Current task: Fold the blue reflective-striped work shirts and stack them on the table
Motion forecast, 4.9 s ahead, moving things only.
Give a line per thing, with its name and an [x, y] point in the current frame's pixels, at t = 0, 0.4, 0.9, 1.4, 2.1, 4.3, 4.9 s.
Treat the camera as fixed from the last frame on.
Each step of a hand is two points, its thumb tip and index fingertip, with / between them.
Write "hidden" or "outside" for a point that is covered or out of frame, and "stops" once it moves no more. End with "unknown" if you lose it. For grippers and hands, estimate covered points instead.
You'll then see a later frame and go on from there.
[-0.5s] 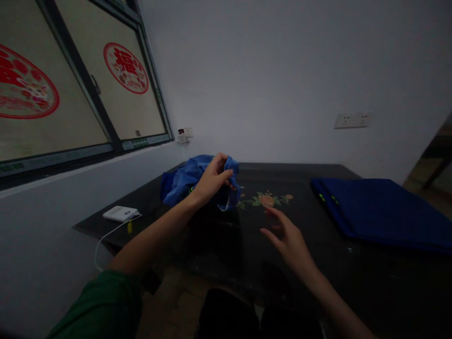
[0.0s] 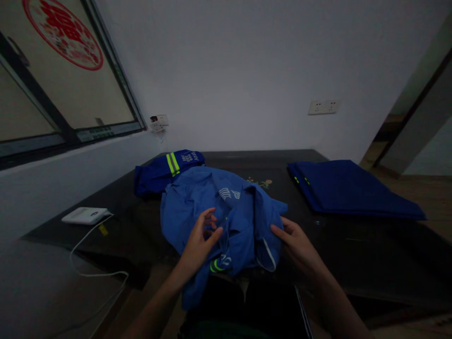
light blue striped work shirt: [220, 222] [218, 220] [223, 228] [228, 230] [223, 231] [239, 242] [241, 252]
left hand: [220, 225]/[216, 209] [243, 211]/[245, 204] [252, 212]/[252, 212] [217, 195]/[215, 201] [180, 267]/[190, 260] [162, 208]/[161, 209] [205, 204]/[204, 206]
right hand: [270, 225]/[262, 219] [277, 232]/[266, 233] [278, 248]/[278, 255] [299, 254]/[300, 264] [305, 247]/[298, 240] [299, 194]/[300, 195] [285, 211]/[284, 208]

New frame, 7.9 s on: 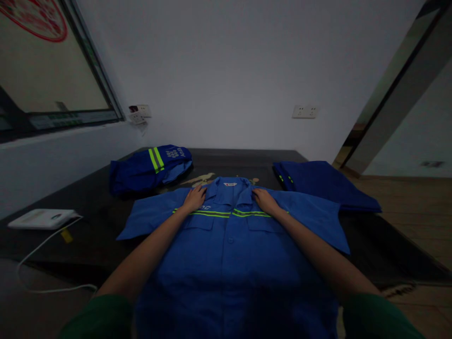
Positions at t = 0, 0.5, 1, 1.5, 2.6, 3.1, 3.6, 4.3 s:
left hand: [204, 194]/[207, 188] [217, 180]/[216, 175] [213, 178]/[212, 178] [212, 177]/[212, 177] [224, 203]/[228, 199] [224, 204]/[229, 198] [225, 203]/[229, 197] [204, 199]/[204, 189]
right hand: [255, 196]/[250, 191] [245, 179]/[246, 176] [248, 181]/[249, 179] [247, 181]/[246, 176] [226, 209]/[229, 206] [227, 205]/[226, 205] [228, 204]/[228, 204] [245, 199]/[247, 189]

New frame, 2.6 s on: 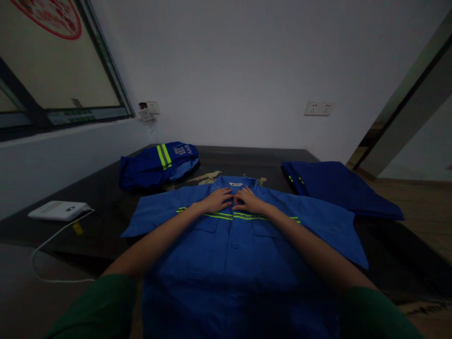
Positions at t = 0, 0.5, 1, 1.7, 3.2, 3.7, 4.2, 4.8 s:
light blue striped work shirt: [234, 250] [235, 248] [236, 248] [236, 246] [237, 232] [238, 221] [238, 212] [238, 212]
left hand: [231, 203]/[235, 198] [231, 204]/[236, 198] [232, 203]/[236, 196] [211, 198]/[211, 188] [215, 171]/[216, 172] [222, 166]/[220, 170] [223, 164]/[221, 163] [230, 169]/[229, 164]
right hand: [233, 209]/[236, 206] [234, 205]/[234, 205] [235, 204]/[235, 204] [253, 199]/[255, 189] [267, 176]/[267, 176] [267, 166]/[268, 167] [262, 164]/[262, 164] [247, 168]/[250, 165]

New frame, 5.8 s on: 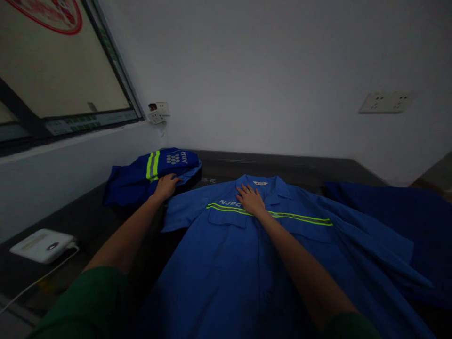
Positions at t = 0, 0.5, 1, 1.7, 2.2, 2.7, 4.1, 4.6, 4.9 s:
light blue striped work shirt: [260, 252] [260, 253] [261, 252] [259, 252] [262, 258] [261, 253] [277, 312] [266, 302] [265, 299]
left hand: [177, 185]/[183, 181] [184, 189]/[182, 190] [201, 189]/[207, 184] [225, 193]/[225, 185] [255, 193]/[257, 187] [296, 197]/[295, 189] [251, 248]/[258, 241] outside outside

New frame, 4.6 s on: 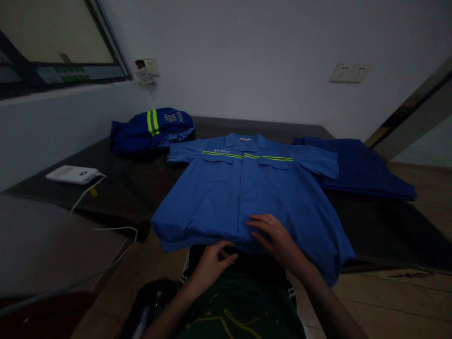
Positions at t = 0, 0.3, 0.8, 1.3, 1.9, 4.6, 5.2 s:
light blue striped work shirt: [244, 193] [243, 192] [244, 192] [244, 196] [247, 196] [247, 195] [255, 193]
left hand: [237, 252]/[237, 247] [241, 256]/[234, 262] [168, 238]/[158, 233] [162, 245]/[161, 244] [176, 249]/[176, 241] [172, 271]/[168, 266] [206, 256]/[205, 249]
right hand: [254, 229]/[246, 223] [259, 225]/[250, 219] [338, 278]/[334, 280] [341, 275]/[334, 274] [345, 270]/[344, 270] [225, 124]/[224, 123] [246, 151]/[250, 148]

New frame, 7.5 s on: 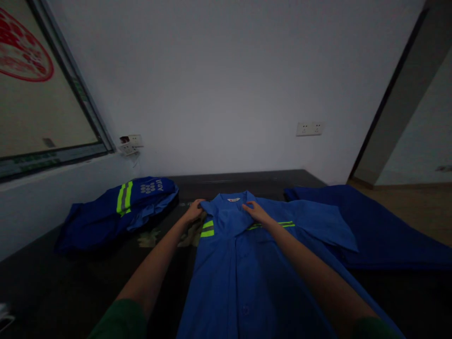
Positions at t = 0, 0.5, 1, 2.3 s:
light blue striped work shirt: [254, 266] [255, 268] [255, 274] [261, 283]
left hand: [204, 208]/[209, 202] [208, 199]/[211, 202] [214, 205]/[215, 205] [194, 231]/[193, 236]
right hand: [243, 207]/[245, 204] [254, 228]/[248, 217] [252, 228]/[245, 218] [217, 219]/[216, 223]

